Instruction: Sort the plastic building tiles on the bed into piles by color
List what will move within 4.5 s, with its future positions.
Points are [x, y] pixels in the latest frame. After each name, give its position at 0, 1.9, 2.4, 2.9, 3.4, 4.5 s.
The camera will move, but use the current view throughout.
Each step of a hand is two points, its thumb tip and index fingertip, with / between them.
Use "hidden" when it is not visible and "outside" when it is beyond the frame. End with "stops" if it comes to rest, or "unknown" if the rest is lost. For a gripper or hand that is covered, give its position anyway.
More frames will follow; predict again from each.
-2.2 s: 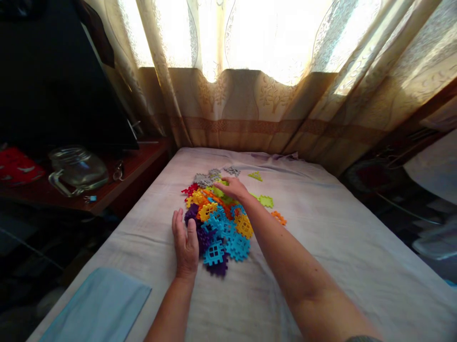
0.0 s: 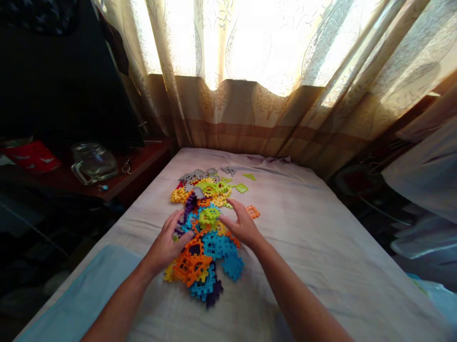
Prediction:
pile of multicolored plastic tiles: [206, 233] [202, 235] [205, 237] [204, 234] [201, 228] [200, 215]
left hand: [189, 234]/[183, 213] [207, 190]/[203, 180] [186, 256]/[180, 218] [191, 187]/[184, 177] [201, 179]/[196, 173] [199, 249]/[201, 226]
right hand: [218, 220]/[222, 201] [205, 186]/[205, 176] [236, 228]/[242, 211] [223, 187]/[225, 182] [210, 173]/[215, 170] [213, 243]/[214, 217]

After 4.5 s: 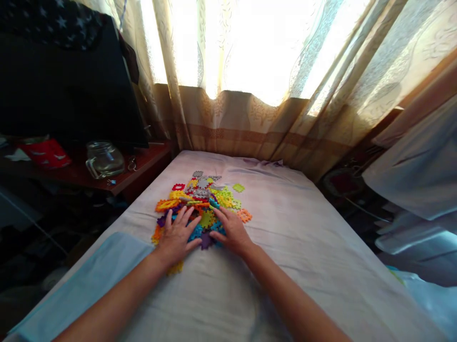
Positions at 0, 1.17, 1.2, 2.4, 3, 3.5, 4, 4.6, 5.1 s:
left hand: [199, 238]/[201, 218] [189, 241]/[183, 222] [189, 241]/[182, 222] [168, 232]/[172, 225] [166, 230]/[168, 223] [214, 234]/[211, 215] [190, 198]/[185, 191] [196, 203]/[190, 194] [194, 194]/[187, 189]
right hand: [211, 233]/[212, 210] [216, 242]/[212, 231] [217, 241]/[214, 230] [218, 242]/[217, 226] [227, 234]/[222, 221] [235, 225]/[231, 217] [243, 222]/[239, 215] stops

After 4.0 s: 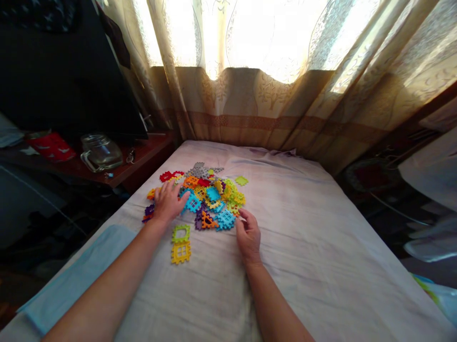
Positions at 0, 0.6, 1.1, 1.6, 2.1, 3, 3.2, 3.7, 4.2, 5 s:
orange triangular tile: [208, 221] [208, 221] [208, 221] [208, 221] [208, 221] [204, 233] [204, 235] [209, 242] [271, 225] [269, 228]
left hand: [186, 193]/[182, 185] [190, 198]/[186, 188] [191, 188]/[185, 182] [172, 220]/[171, 210] [164, 218]/[163, 207] [168, 217]/[171, 210] stops
right hand: [240, 220]/[237, 212] [239, 220]/[237, 212] [238, 220]/[238, 210] [244, 219]/[241, 212] [243, 220]/[240, 217] [215, 239]/[215, 236] [215, 240]/[216, 238] [223, 250]/[220, 250] [278, 232]/[280, 233] [241, 237]/[237, 238]

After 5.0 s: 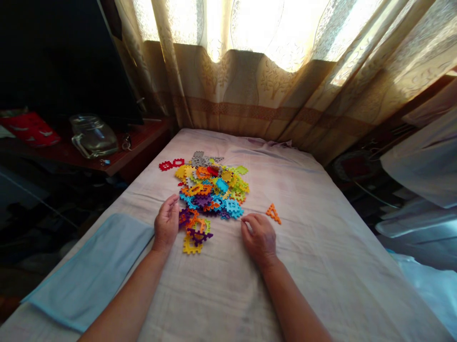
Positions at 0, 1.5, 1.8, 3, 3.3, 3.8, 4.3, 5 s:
small orange tile: hidden [221, 215] [221, 216] [280, 212] [281, 213] stops
right hand: [246, 221]/[242, 222] [234, 209]/[232, 216] [223, 219]/[225, 208] [277, 209]/[278, 210] [280, 208]/[280, 207] [211, 222]/[207, 219] [200, 223]/[202, 223] [205, 222]/[205, 222]

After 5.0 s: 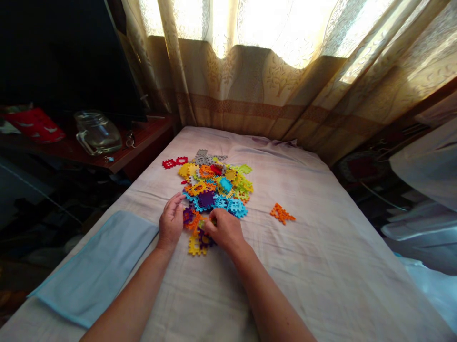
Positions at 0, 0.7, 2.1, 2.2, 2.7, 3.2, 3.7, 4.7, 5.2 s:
orange tile with round hole: [201, 224] [268, 209] stops
orange square frame tile: hidden [193, 220] [193, 219] [194, 219] [221, 204] [275, 209] stops
left hand: [179, 205]/[184, 198] [181, 205]/[184, 198] [182, 205]/[186, 198] [182, 205]/[186, 198] [186, 207]/[188, 199] [211, 237]/[217, 216] [202, 204]/[197, 188] [195, 218]/[196, 208] [194, 218]/[196, 208]
right hand: [209, 221]/[209, 221] [274, 204]/[273, 207] [198, 217]/[201, 220] [197, 218]/[200, 221] [227, 201]/[227, 207] [282, 207]/[280, 213] [263, 202]/[259, 203] [203, 204]/[201, 194] [206, 204]/[207, 188]

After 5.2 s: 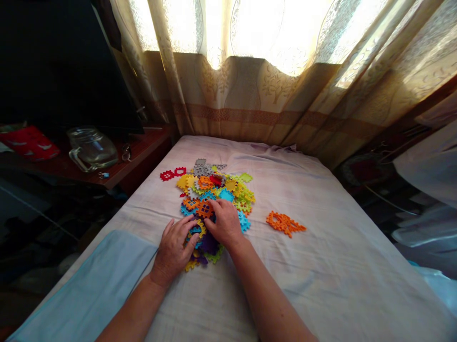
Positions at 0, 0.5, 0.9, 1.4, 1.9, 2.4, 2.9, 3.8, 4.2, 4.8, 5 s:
orange lattice tile: [205, 208] [209, 206] [233, 199] [279, 212] [278, 217] stops
orange square window tile: [191, 203] [191, 203] [191, 203] [191, 203] [191, 203] [190, 203] [201, 204] [291, 218] [286, 219] stops
left hand: [194, 236]/[196, 223] [195, 235]/[198, 224] [195, 235]/[198, 225] [195, 234]/[198, 224] [185, 219]/[186, 211] [189, 209]/[185, 200] [199, 205]/[196, 213] [173, 202]/[174, 201] [177, 204]/[177, 202] [204, 184]/[203, 180] [205, 183]/[202, 184]
right hand: [207, 219]/[207, 201] [210, 214]/[212, 203] [239, 200]/[235, 199] [289, 218]/[281, 211] [282, 204]/[278, 204] [281, 202]/[276, 202] [231, 207]/[227, 197] [296, 212]/[290, 214] [290, 206]/[286, 203] [291, 200]/[288, 200] [290, 200]/[286, 199]

